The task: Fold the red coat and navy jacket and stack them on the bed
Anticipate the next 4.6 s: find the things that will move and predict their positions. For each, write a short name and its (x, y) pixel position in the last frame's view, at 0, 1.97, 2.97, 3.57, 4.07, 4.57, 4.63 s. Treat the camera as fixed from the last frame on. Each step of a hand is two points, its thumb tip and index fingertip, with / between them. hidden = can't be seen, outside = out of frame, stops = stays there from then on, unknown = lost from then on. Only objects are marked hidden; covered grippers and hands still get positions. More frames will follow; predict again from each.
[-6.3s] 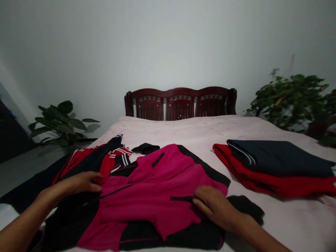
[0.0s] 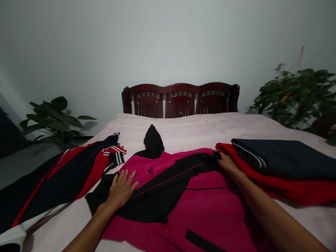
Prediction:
magenta and black fleece jacket: (181, 193) (172, 203) (171, 205) (170, 198) (171, 196) stops
left hand: (136, 183)/(134, 172) (101, 224)/(106, 220) (108, 226)/(108, 212) (109, 188)/(115, 180) (116, 198)/(113, 191) (103, 221)/(105, 205) (102, 219)/(104, 206)

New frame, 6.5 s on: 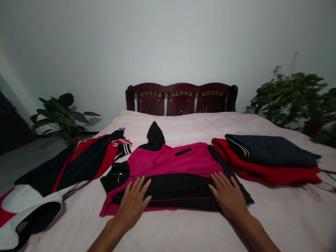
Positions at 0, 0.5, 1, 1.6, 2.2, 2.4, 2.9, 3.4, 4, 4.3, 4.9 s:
right hand: (212, 186)/(211, 176) (233, 182)/(226, 178) stops

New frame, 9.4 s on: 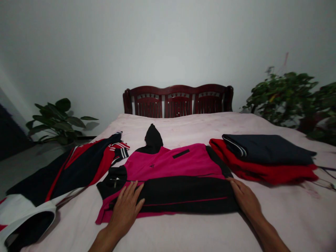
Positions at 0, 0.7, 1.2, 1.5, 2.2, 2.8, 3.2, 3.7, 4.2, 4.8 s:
right hand: (231, 181)/(225, 179) (232, 181)/(226, 179) (231, 181)/(226, 179) (231, 181)/(225, 179) (232, 180)/(226, 179) (232, 181)/(226, 179) (232, 181)/(227, 179) (233, 181)/(234, 177) (231, 180)/(234, 178) (235, 187)/(236, 188)

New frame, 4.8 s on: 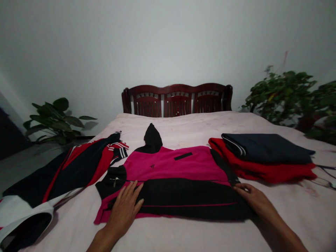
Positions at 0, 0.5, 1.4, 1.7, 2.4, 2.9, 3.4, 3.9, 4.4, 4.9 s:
right hand: (234, 186)/(235, 187) (194, 189)/(192, 175) (211, 182)/(212, 175) stops

